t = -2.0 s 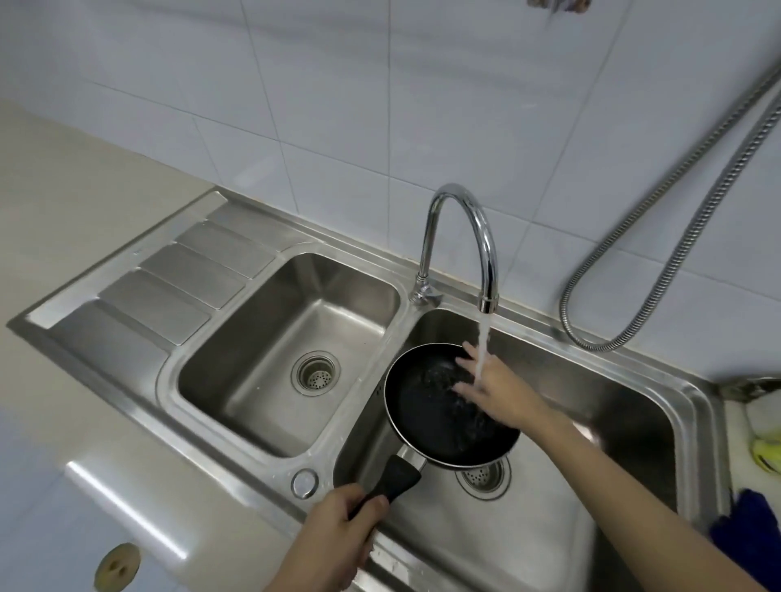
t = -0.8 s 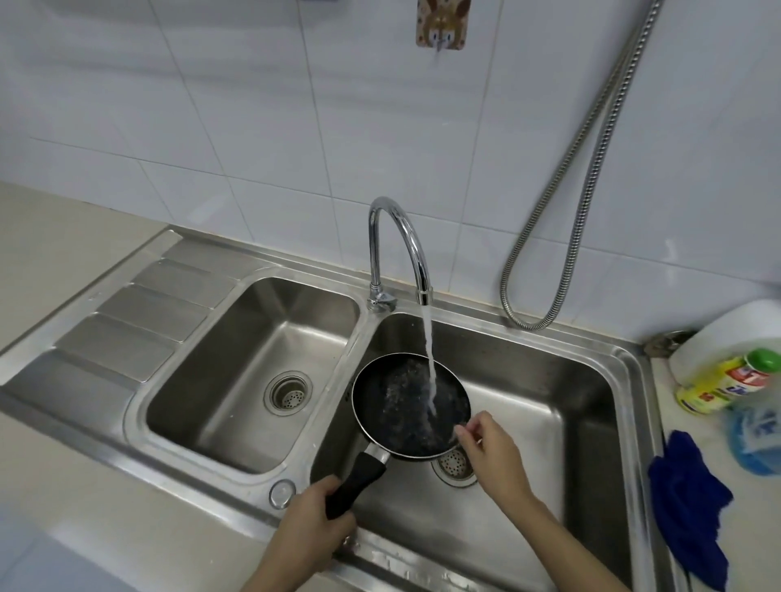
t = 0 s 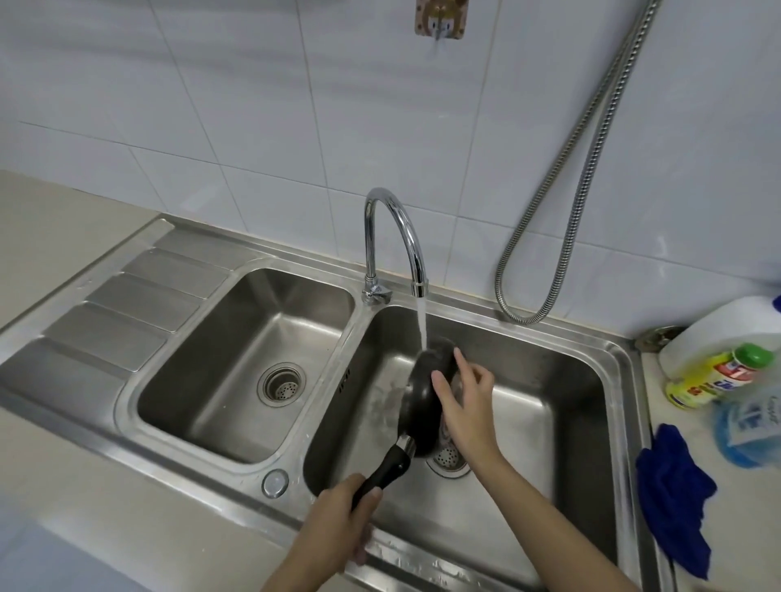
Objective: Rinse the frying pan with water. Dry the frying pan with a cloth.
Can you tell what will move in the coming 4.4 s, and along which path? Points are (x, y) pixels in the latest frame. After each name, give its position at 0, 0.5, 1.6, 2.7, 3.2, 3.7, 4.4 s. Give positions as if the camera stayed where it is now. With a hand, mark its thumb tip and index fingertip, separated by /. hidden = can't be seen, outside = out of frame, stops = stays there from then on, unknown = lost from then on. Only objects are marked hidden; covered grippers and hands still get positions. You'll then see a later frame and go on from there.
black frying pan: (427, 400) (412, 404) (444, 408) (517, 440) (518, 481) (473, 429) (496, 429)
dark blue cloth: (675, 497) (675, 497) (675, 497) (599, 453) (475, 422) (453, 475) (454, 441)
left hand: (381, 489)/(373, 506) (364, 467)/(366, 503) (379, 476)/(352, 477) (433, 499)/(413, 519) (435, 548)/(408, 561) (411, 531)/(391, 540) (417, 529)/(395, 542)
right hand: (435, 375)/(457, 351) (453, 394)/(448, 397) (381, 275)/(383, 289) (591, 464)/(608, 425) (481, 452)/(475, 402) (436, 463)/(438, 424) (442, 425)/(444, 388)

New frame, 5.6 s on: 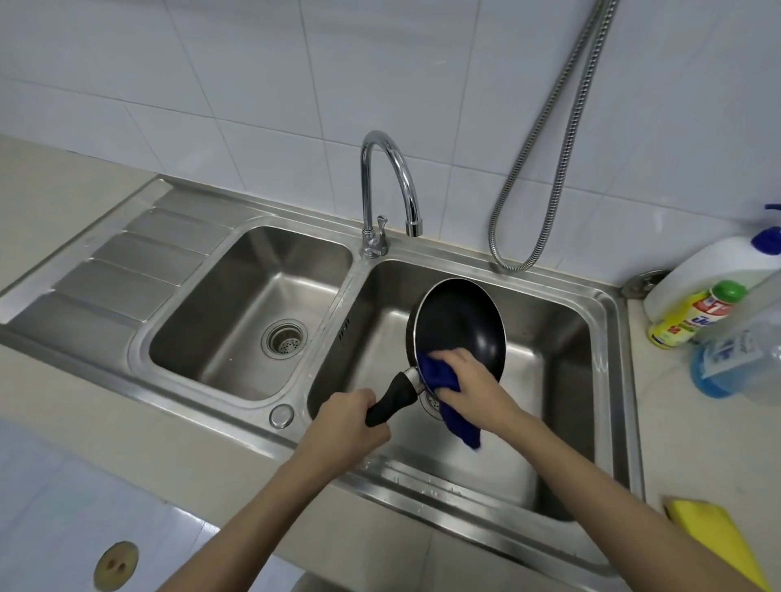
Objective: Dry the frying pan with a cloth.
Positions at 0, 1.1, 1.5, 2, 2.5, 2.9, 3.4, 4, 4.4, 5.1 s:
black frying pan: (456, 338) (458, 334) (476, 373) (477, 360) (462, 355) (460, 350) (486, 348) (480, 379) (486, 315) (493, 347)
dark blue cloth: (449, 395) (478, 368) (466, 342) (446, 332) (442, 370) (474, 348) (540, 369) (464, 324) (548, 340) (527, 294)
left hand: (379, 425)/(366, 426) (382, 403)/(356, 408) (395, 439)/(366, 447) (387, 424)/(371, 427) (383, 413)/(368, 414) (365, 417)/(360, 417) (420, 431)/(432, 409) (413, 429)/(437, 411) (414, 400)/(435, 377) (417, 432)/(439, 403)
right hand: (437, 389)/(428, 354) (477, 376)/(470, 348) (486, 376)/(481, 341) (444, 345)/(446, 319) (429, 360)/(429, 347) (485, 364)/(486, 342) (535, 360)/(556, 333) (463, 342)/(468, 304) (541, 317)/(543, 315) (521, 277)/(526, 274)

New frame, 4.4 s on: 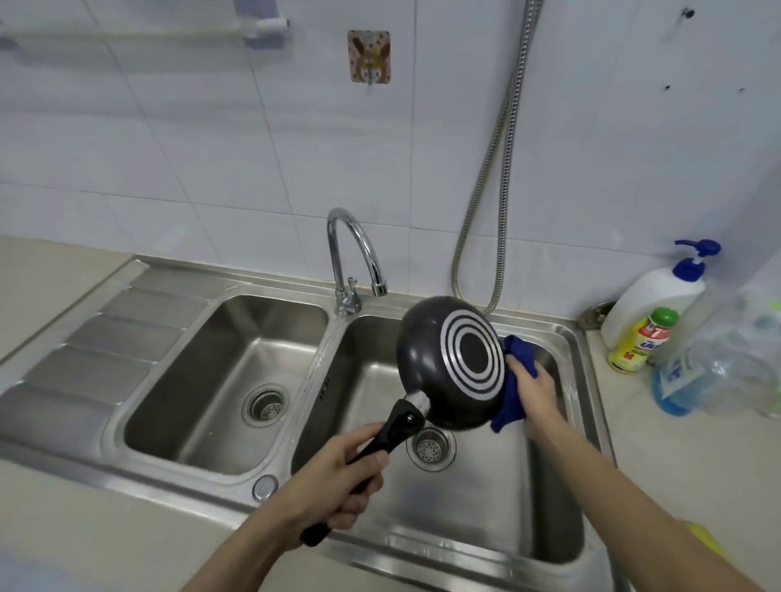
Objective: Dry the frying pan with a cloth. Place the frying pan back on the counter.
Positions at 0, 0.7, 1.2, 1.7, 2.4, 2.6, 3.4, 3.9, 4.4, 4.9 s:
black frying pan: (449, 364) (460, 393) (437, 384) (505, 430) (522, 419) (512, 411) (514, 414) (614, 415) outside hidden
dark blue cloth: (515, 378) (490, 338) (448, 360) (546, 383) (485, 426) (495, 439) (648, 453) (659, 452) stops
left hand: (391, 454)/(409, 429) (398, 487)/(416, 455) (403, 455)/(421, 439) (395, 508)/(433, 475) (401, 470)/(454, 428) (405, 455)/(450, 415) (405, 533)/(436, 458) (499, 507)/(516, 451) outside outside
right hand: (506, 358)/(508, 355) (483, 322)/(487, 318) (437, 366)/(458, 346) (522, 365)/(522, 368) (486, 435)/(486, 417) (477, 439)/(476, 434) (640, 457)/(657, 444) (662, 482)/(672, 464) outside unknown

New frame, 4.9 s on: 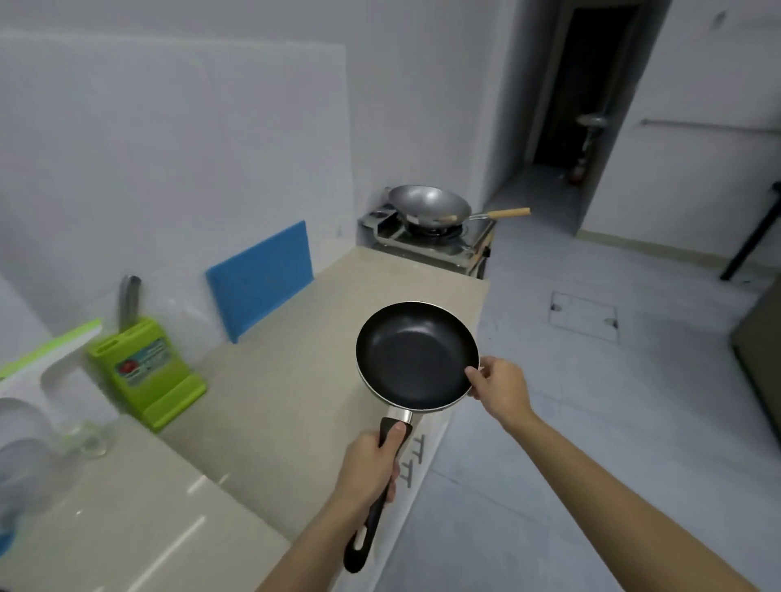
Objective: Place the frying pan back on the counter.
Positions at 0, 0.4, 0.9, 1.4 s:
black frying pan: (416, 356) (432, 296) (330, 295) (292, 330)
left hand: (401, 425)/(394, 459) (418, 333)/(413, 353) (338, 323)/(342, 340) (317, 348)/(328, 364)
right hand: (472, 369)/(471, 379) (470, 309)/(471, 316) (362, 298)/(365, 301) (321, 323)/(325, 324)

